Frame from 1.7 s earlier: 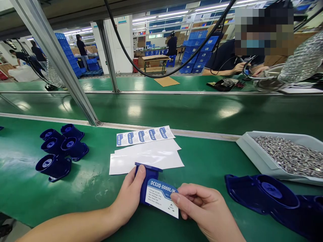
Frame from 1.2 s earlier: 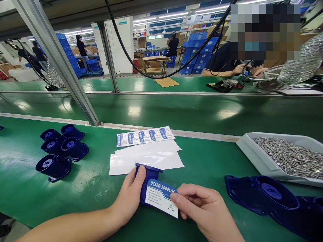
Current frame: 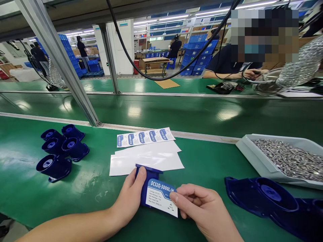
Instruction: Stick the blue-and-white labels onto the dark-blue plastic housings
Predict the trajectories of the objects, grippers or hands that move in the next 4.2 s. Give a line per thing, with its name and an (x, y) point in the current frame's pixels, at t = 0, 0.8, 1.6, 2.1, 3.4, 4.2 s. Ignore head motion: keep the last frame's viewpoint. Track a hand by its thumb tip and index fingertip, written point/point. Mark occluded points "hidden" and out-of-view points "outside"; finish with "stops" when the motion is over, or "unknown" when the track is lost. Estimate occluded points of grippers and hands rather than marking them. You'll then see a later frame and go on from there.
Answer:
right hand: (167, 192)/(173, 201) (173, 199)/(177, 212) (170, 197)/(176, 205) (169, 194)/(175, 206) (171, 196)/(175, 206) (169, 197)/(174, 207)

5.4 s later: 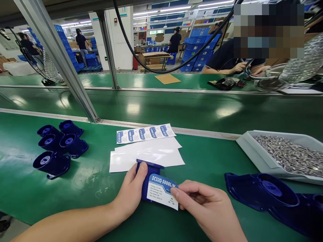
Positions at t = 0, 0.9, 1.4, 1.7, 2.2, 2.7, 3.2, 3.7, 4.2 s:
dark-blue plastic housing: (149, 180) (150, 181) (155, 184) (153, 184) (157, 188) (156, 187) (159, 190) (161, 192) (154, 186)
blue-and-white label: (163, 192) (165, 192) (172, 205) (171, 200) (169, 202) (169, 203) (168, 200) (171, 204) (156, 194)
left hand: (146, 160)/(152, 165) (144, 161)/(149, 164) (154, 167)/(154, 168) (151, 166)/(153, 166) (155, 170)/(156, 168) (151, 167)/(157, 171) (155, 170)/(155, 171) (157, 173)/(158, 174) (148, 160)/(155, 165)
right hand: (169, 188)/(173, 198) (170, 183)/(167, 184) (182, 195)/(179, 202) (179, 185)/(180, 175) (164, 187)/(161, 169) (167, 185)/(160, 169) (159, 197)/(159, 169) (160, 203)/(161, 173) (161, 233)/(160, 158)

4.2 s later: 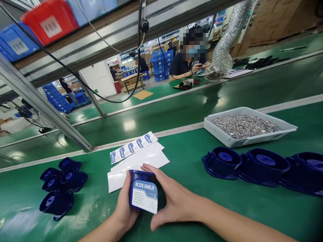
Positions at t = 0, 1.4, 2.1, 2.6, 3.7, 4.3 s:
blue-and-white label: (145, 196) (135, 196) (142, 194) (147, 194) (140, 197) (140, 195)
left hand: (131, 169)/(143, 172) (127, 173)/(130, 163) (139, 179)/(128, 165) (129, 176)/(135, 164) (135, 180)/(134, 170) (147, 195)/(136, 169)
right hand: (152, 227)/(142, 164) (148, 196)/(143, 163) (156, 195)/(141, 170) (155, 212)/(145, 164) (152, 199)/(137, 174) (155, 200)/(140, 171)

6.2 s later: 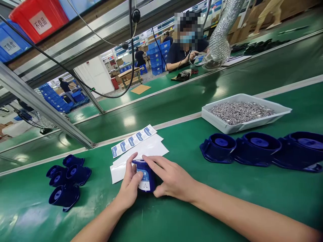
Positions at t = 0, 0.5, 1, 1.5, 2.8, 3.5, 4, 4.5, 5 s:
dark-blue plastic housing: (145, 175) (145, 178) (147, 178) (137, 180) (137, 177) (143, 186) (169, 166) (204, 155) (204, 155)
blue-and-white label: (143, 180) (143, 183) (150, 182) (145, 183) (150, 178) (156, 188) (183, 174) (214, 159) (214, 159)
sheet of blue-and-white labels: (134, 141) (134, 141) (134, 141) (134, 141) (134, 141) (134, 141) (134, 141) (132, 142) (142, 158)
left hand: (141, 168)/(136, 154) (148, 175)/(138, 157) (158, 203)/(138, 158) (151, 194)/(131, 164) (149, 185)/(134, 163) (154, 199)/(144, 167) (136, 166)/(134, 155) (114, 150)/(115, 143) (126, 165)/(129, 165)
right hand: (157, 183)/(143, 157) (158, 185)/(142, 162) (160, 197)/(148, 154) (156, 175)/(145, 168) (154, 176)/(146, 164) (153, 197)/(146, 188) (171, 168)/(155, 153) (169, 153)/(161, 145) (164, 159)/(162, 163)

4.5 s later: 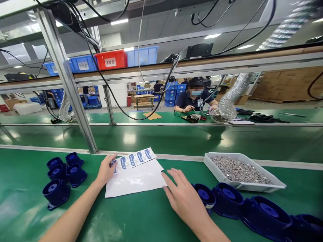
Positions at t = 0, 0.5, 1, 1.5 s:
sheet of blue-and-white labels: (134, 160) (141, 179) (134, 205) (133, 205)
left hand: (117, 162)/(119, 155) (127, 180)/(129, 181) (140, 214)/(139, 221) (139, 214)/(137, 218)
right hand: (169, 184)/(163, 174) (163, 189)/(160, 191) (152, 213)/(155, 221) (154, 214)/(154, 216)

